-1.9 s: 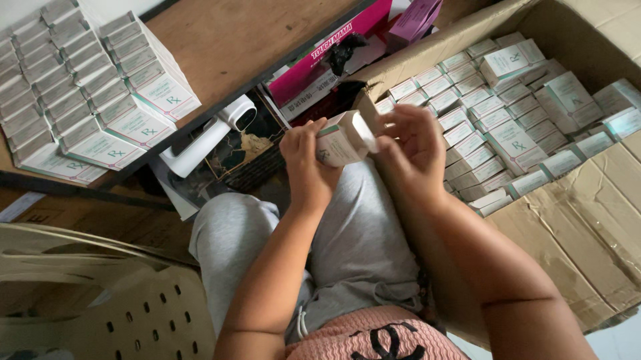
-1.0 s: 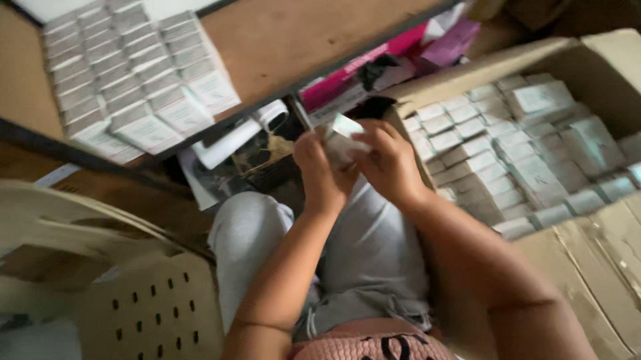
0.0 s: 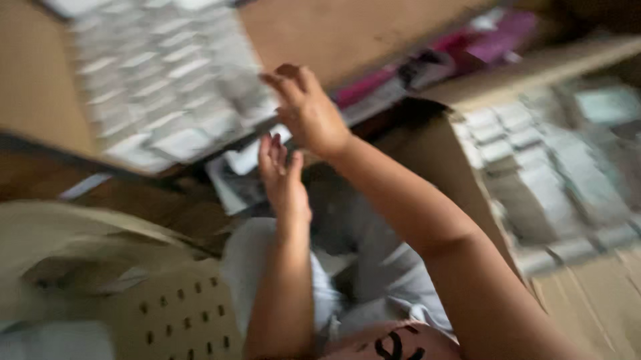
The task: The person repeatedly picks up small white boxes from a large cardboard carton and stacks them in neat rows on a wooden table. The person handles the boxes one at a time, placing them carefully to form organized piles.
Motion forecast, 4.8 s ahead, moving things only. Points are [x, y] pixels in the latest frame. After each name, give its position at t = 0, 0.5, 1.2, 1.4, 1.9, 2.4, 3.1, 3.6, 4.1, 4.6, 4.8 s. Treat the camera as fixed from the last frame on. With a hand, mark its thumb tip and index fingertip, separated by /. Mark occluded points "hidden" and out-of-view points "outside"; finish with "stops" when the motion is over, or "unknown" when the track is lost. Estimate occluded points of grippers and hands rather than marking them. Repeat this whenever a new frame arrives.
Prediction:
small white Rx box: hidden [490, 231] [502, 198] [488, 215] [488, 201] [484, 204] [470, 187] [464, 187] [468, 191] [439, 174] [369, 144]
left hand: [299, 154]/[270, 135] [499, 207]/[517, 199] [492, 216]/[494, 159] [476, 235]/[483, 166] [470, 204]/[470, 173] [459, 207]/[477, 176] [430, 190]/[461, 159] [426, 191]/[455, 162] [438, 194]/[459, 165] [434, 179]/[418, 150] [379, 152]/[339, 129]
right hand: [289, 114]/[271, 85] [490, 229]/[476, 204] [478, 205]/[517, 176] [468, 240]/[501, 185] [480, 203]/[496, 189] [499, 216]/[515, 172] [476, 196]/[471, 182] [482, 190]/[477, 182] [481, 197]/[493, 178] [432, 191]/[445, 171] [381, 152]/[382, 128]

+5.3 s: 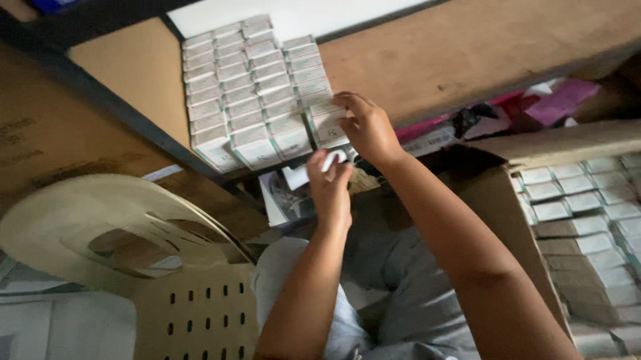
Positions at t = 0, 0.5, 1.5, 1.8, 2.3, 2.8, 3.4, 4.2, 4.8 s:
small white Rx box: hidden hidden [542, 241] [636, 263] [624, 305] [577, 278] [536, 246] [569, 270] [559, 264]
left hand: [348, 166]/[322, 150] [348, 155]/[332, 137] [502, 255]/[510, 242] [527, 285]/[517, 217] [487, 266]/[494, 222] [481, 267]/[473, 214] [466, 238]/[484, 202] [489, 248]/[492, 213] [486, 246]/[492, 218]
right hand: [344, 122]/[336, 100] [338, 131]/[331, 98] [504, 247]/[497, 228] [568, 249]/[609, 231] [563, 291]/[595, 303] [525, 298]/[542, 266] [544, 233]/[530, 218] [542, 254]/[551, 240] [534, 247]/[534, 245]

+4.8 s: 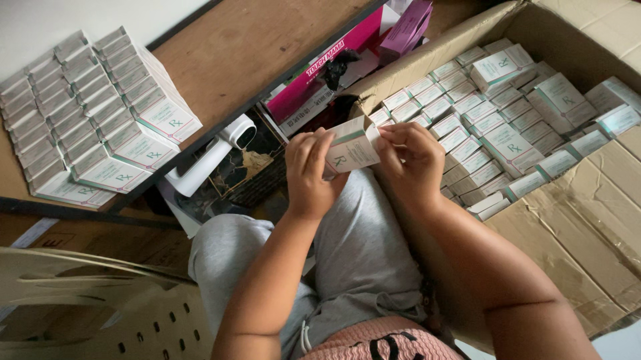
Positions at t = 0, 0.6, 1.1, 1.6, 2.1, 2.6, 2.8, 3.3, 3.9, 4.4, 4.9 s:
small white Rx box: [351, 146] [256, 148] [139, 107] [119, 82] [154, 92] [166, 119] stops
small white Rx box: hidden hidden hidden hidden hidden hidden [395, 122] [408, 113] [359, 147] [346, 151] [344, 149]
left hand: [350, 159]/[332, 132] [300, 145]/[251, 130] [218, 138]/[140, 136] [222, 129]/[181, 118] [229, 134]/[193, 122] [292, 154]/[275, 129] [351, 169]/[345, 141] [378, 185]/[343, 132] [367, 179]/[336, 135] [340, 166]/[334, 129] [345, 163]/[328, 131]
right hand: [382, 141]/[382, 140] [290, 146]/[274, 137] [193, 107]/[184, 102] [170, 92]/[160, 81] [189, 107]/[190, 86] [281, 136]/[276, 128] [383, 119]/[387, 113] [411, 120]/[418, 88] [362, 155]/[376, 132] [371, 155]/[369, 132] [383, 151]/[370, 141]

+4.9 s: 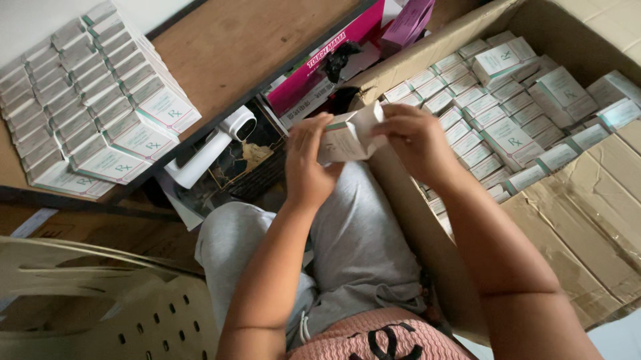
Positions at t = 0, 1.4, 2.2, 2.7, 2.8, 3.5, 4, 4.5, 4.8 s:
small white Rx box: [347, 137] [335, 136] [336, 138] [336, 136] [330, 136] [168, 98] [180, 99] [173, 110] [173, 110]
left hand: [348, 152]/[331, 118] [347, 147]/[322, 117] [346, 147]/[324, 119] [345, 145]/[322, 120] [342, 142]/[313, 119] [234, 137]/[187, 135] [226, 136]/[203, 136] [255, 133]/[244, 115] [390, 184]/[397, 154]
right hand: [386, 140]/[374, 130] [360, 141]/[363, 134] [358, 142]/[362, 137] [357, 137]/[361, 137] [348, 145]/[350, 132] [182, 96]/[166, 87] [188, 108]/[175, 66] [260, 141]/[243, 117] [413, 153]/[414, 148]

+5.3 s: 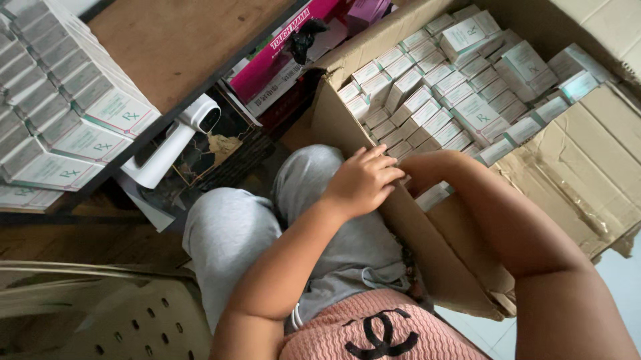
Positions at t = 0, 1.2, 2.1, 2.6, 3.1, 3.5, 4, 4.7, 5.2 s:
small white Rx box: hidden [320, 135] [323, 133] [313, 136] [306, 132] [299, 120] [298, 119] [283, 131] [278, 133]
left hand: [391, 188]/[400, 173] [326, 156]/[310, 104] [339, 147]/[304, 103] [323, 144]/[305, 107] [310, 138]/[292, 111] [286, 137]/[274, 98] [290, 136]/[273, 98] [304, 138]/[275, 105] [326, 144]/[275, 117]
right hand: [412, 199]/[399, 187] [348, 172]/[335, 88] [333, 141]/[352, 117] [345, 134]/[346, 90] [335, 152]/[326, 130] [347, 114]/[343, 107] [350, 107]/[349, 89] [327, 134]/[328, 115] [317, 131]/[317, 120]

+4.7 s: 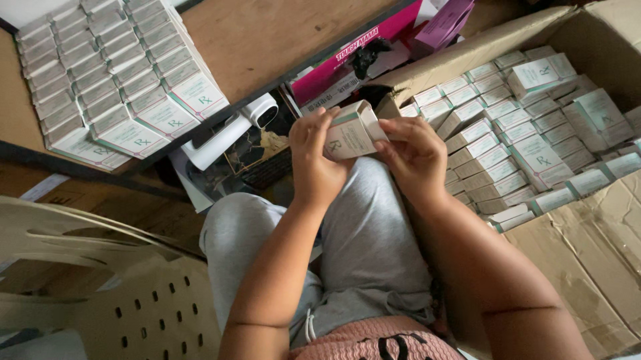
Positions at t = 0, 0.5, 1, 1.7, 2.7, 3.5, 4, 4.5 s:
small white Rx box: [352, 132] [343, 133] [164, 89] [161, 71] [226, 90] stops
small white Rx box: hidden hidden hidden hidden [474, 130] [415, 148] [398, 161] [390, 143]
left hand: [354, 145]/[336, 109] [373, 154]/[332, 120] [260, 121]/[204, 115] [261, 122]/[225, 105] [423, 182]/[435, 161] [409, 161]/[399, 119] [400, 187]/[399, 119] [377, 139]/[378, 117]
right hand: [378, 144]/[383, 127] [367, 141]/[370, 129] [242, 89]/[211, 74] [222, 85]/[195, 67] [470, 166]/[468, 125] [444, 157]/[441, 125] [429, 164]/[424, 144] [426, 182]/[410, 153]

